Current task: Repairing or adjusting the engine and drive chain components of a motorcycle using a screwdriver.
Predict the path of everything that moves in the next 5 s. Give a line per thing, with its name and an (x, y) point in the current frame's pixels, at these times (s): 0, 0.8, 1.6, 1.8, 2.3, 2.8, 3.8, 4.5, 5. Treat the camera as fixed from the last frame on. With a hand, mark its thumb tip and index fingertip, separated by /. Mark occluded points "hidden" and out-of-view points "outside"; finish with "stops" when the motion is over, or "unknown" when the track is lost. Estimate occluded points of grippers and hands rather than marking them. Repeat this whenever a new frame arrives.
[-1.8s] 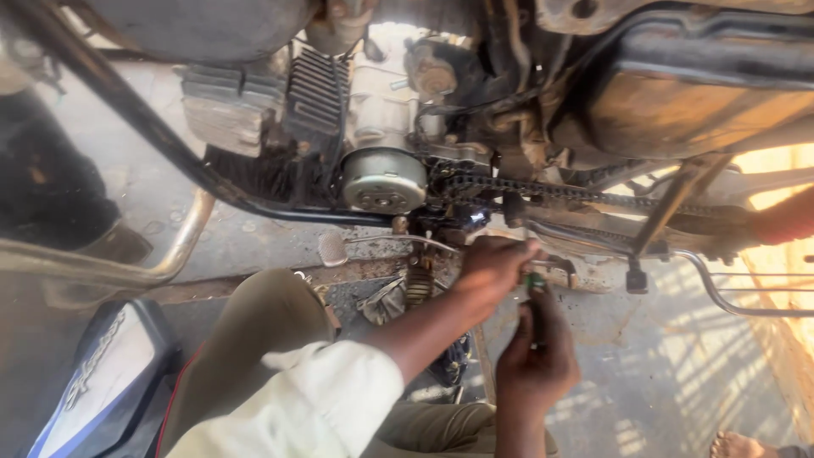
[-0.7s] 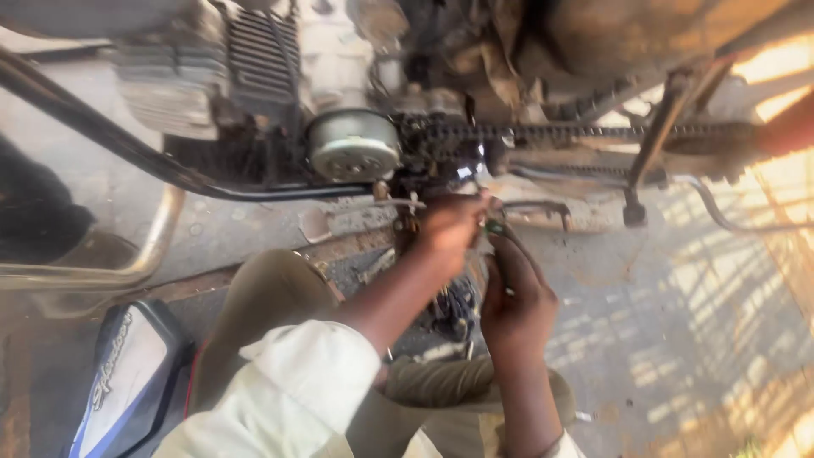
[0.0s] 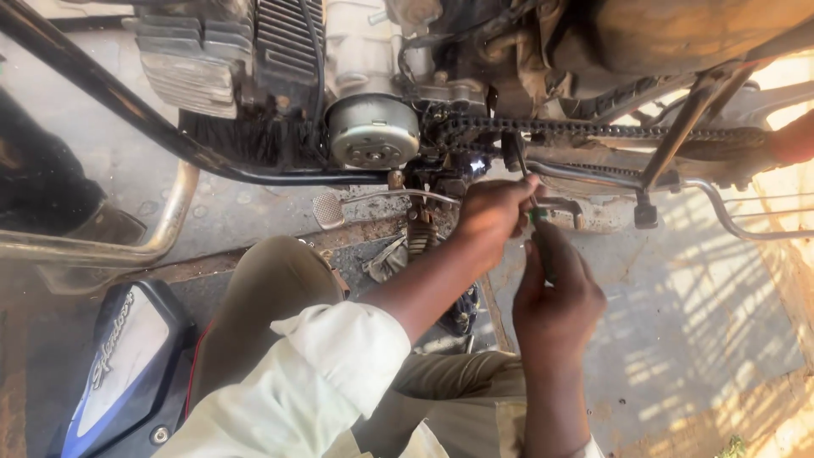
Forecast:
green-handled screwdriver: (534, 209) (561, 212) (586, 230) (582, 230) (571, 217) (593, 210) (606, 209) (529, 225) (525, 181)
left hand: (534, 178)/(541, 196) (560, 184)/(561, 197) (586, 203)/(587, 214) (583, 205)/(583, 219) (576, 192)/(576, 207) (593, 181)/(595, 197) (597, 181)/(596, 199) (522, 193)/(527, 209) (517, 171)/(514, 187)
right hand: (538, 245)/(544, 220) (568, 246)/(580, 223) (597, 264)/(599, 246) (595, 265)/(595, 245) (582, 257)/(591, 232) (599, 245)/(613, 227) (620, 244)/(650, 220) (537, 263)/(551, 236) (538, 210)/(547, 179)

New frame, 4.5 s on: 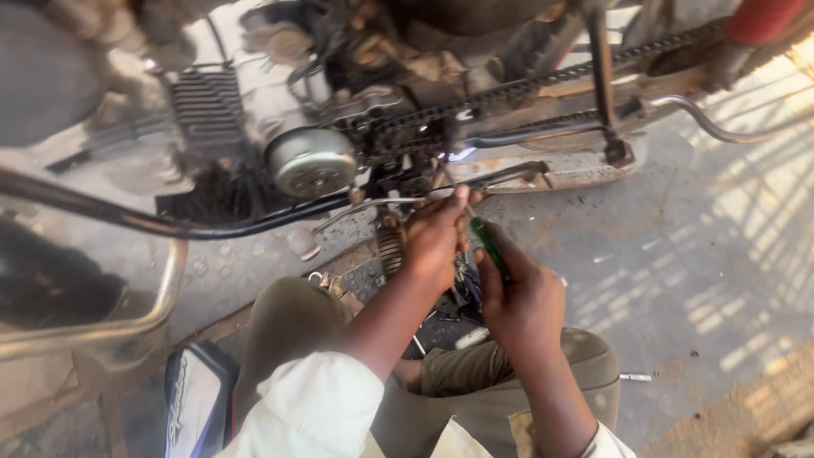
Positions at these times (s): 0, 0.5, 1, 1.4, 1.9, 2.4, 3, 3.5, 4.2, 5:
green-handled screwdriver: (473, 220) (456, 181) (455, 188) (465, 190) (475, 199) (471, 202) (469, 201) (474, 205) (461, 212) (459, 207)
left hand: (462, 191)/(477, 203) (456, 172)/(459, 187) (447, 168)/(451, 181) (451, 166)/(452, 183) (470, 179)/(470, 193) (468, 181)/(470, 194) (466, 184)/(465, 198) (470, 194)/(477, 204) (455, 192)/(457, 204) (449, 184)/(455, 200)
right hand: (481, 256)/(490, 225) (464, 206)/(463, 174) (464, 201)/(455, 172) (479, 205)/(467, 175) (486, 226)/(497, 189) (482, 220)/(477, 202) (488, 225)/(477, 207) (495, 233)/(486, 212) (464, 251)/(480, 212) (465, 243)/(475, 202)

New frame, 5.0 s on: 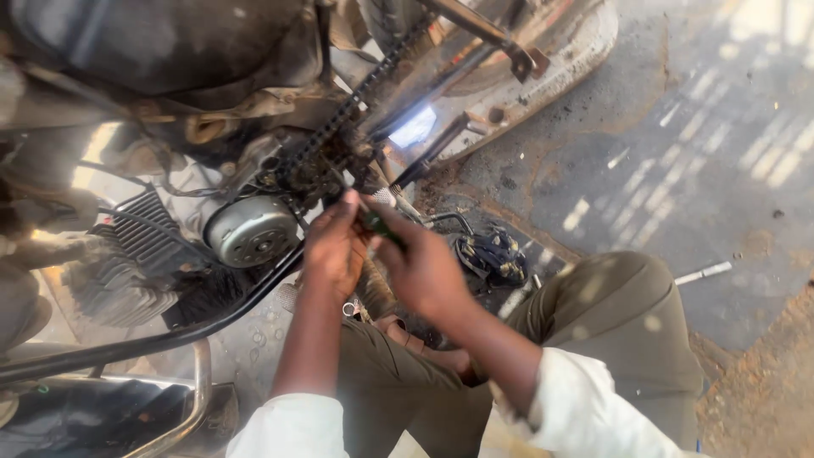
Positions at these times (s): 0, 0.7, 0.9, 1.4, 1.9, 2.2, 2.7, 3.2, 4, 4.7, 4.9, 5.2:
green-handled screwdriver: (364, 211) (372, 208) (372, 207) (372, 203) (371, 216) (368, 215) (376, 227) (369, 226) stops
left hand: (346, 194)/(365, 203) (358, 198)/(370, 211) (359, 200)/(372, 209) (356, 191)/(370, 202) (355, 197)/(367, 206) (361, 194)/(373, 203) (373, 204)/(383, 215) (364, 217)/(374, 228) (366, 208)/(374, 223) (362, 217)/(374, 227) (370, 212)/(380, 222) (364, 205)/(375, 222)
right hand: (377, 244)/(372, 199) (383, 228)/(370, 201) (387, 226)/(372, 200) (385, 227)/(376, 193) (383, 243)/(378, 204) (378, 261)/(381, 212) (409, 252)/(387, 213) (383, 256)/(372, 223) (381, 241)/(374, 221) (389, 240)/(378, 230) (390, 234)/(391, 226) (382, 239)/(376, 226)

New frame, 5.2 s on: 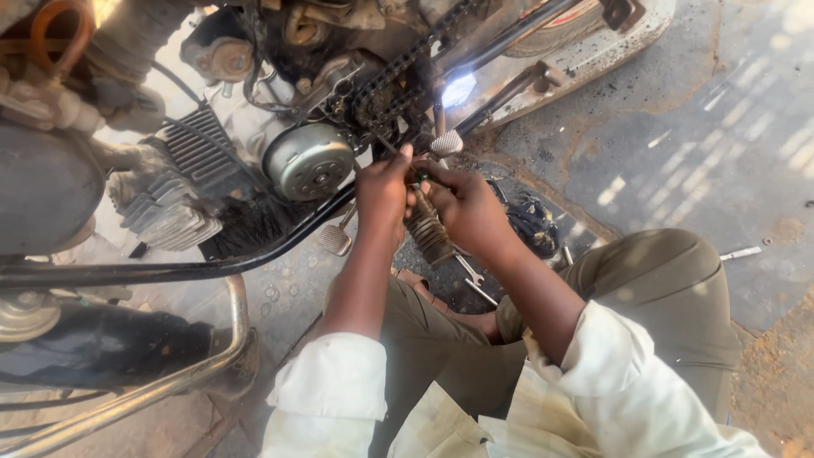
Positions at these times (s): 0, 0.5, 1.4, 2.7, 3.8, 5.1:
green-handled screwdriver: (415, 172) (398, 173) (396, 181) (390, 180) (302, 70) hidden
left hand: (410, 152)/(419, 171) (381, 147)/(400, 159) (375, 156)/(396, 162) (374, 154)/(393, 155) (419, 189)/(428, 178) (449, 200)/(434, 196)
right hand: (428, 188)/(421, 176) (410, 191)/(410, 167) (407, 193)/(408, 176) (399, 194)/(393, 174) (308, 56)/(306, 63) (249, 119)/(265, 114)

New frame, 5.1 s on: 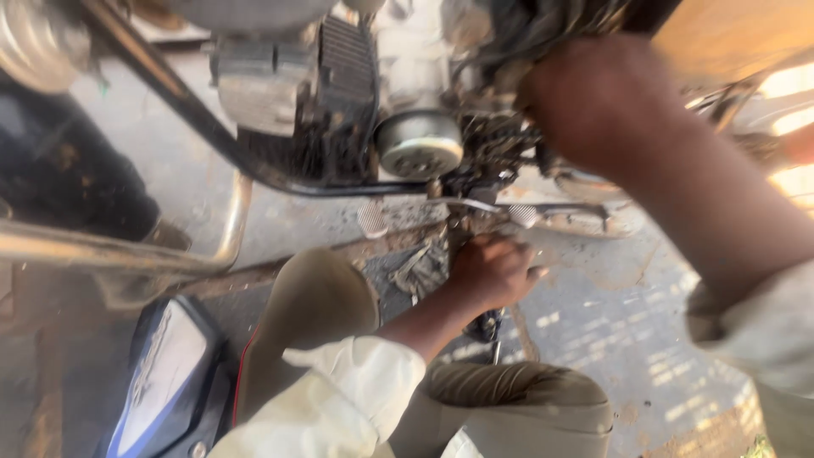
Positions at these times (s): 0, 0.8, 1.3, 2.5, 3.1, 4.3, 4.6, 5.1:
green-handled screwdriver: hidden (553, 158) (531, 139) (642, 188) (581, 176) (625, 229) (543, 345) (510, 329)
left hand: (546, 274)/(522, 257) (538, 278)/(514, 271) (544, 275)/(516, 265) (543, 270)/(522, 264) (541, 266)/(517, 260) (549, 266)/(523, 256) (538, 268)/(517, 247) (509, 257)/(499, 241)
right hand: (545, 106)/(555, 114) (560, 169)/(573, 165) (546, 125)/(556, 139) (636, 179)/(639, 171) (591, 178)/(588, 164) (611, 241)/(625, 225) (549, 361)/(540, 355) (516, 335)/(510, 326)

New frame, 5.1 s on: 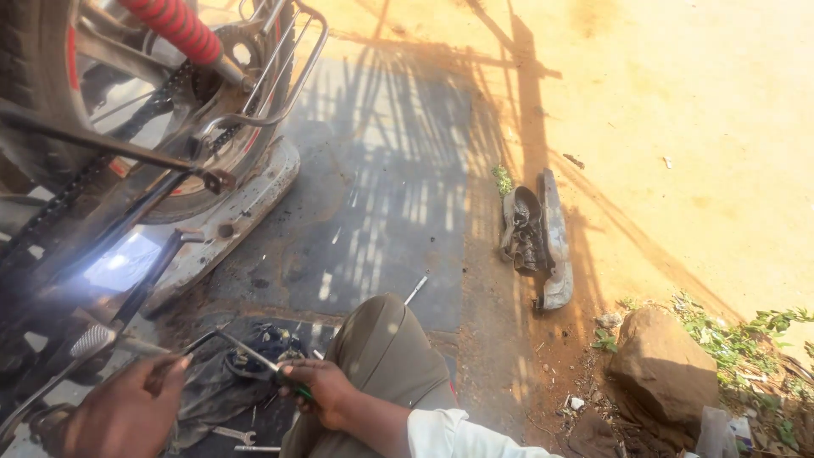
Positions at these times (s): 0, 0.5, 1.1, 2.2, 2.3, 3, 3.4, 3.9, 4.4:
green-handled screwdriver: (281, 373) (282, 386) (278, 385) (276, 390) (273, 392) (268, 386) (306, 370) (200, 341) (165, 338)
left hand: (177, 371)/(165, 365) (175, 380)/(162, 376) (167, 381)/(154, 381) (167, 377)/(157, 376) (164, 370)/(153, 370) (156, 361)/(146, 366) (233, 395)/(213, 379) (210, 380)/(202, 376) (198, 387)/(193, 393)
right hand: (287, 370)/(280, 369) (284, 378)/(278, 382) (278, 382)/(275, 384) (276, 386)/(273, 389) (275, 387)/(270, 389) (270, 382)/(265, 385) (309, 366)/(302, 367) (210, 348)/(202, 332) (179, 349)/(156, 332)

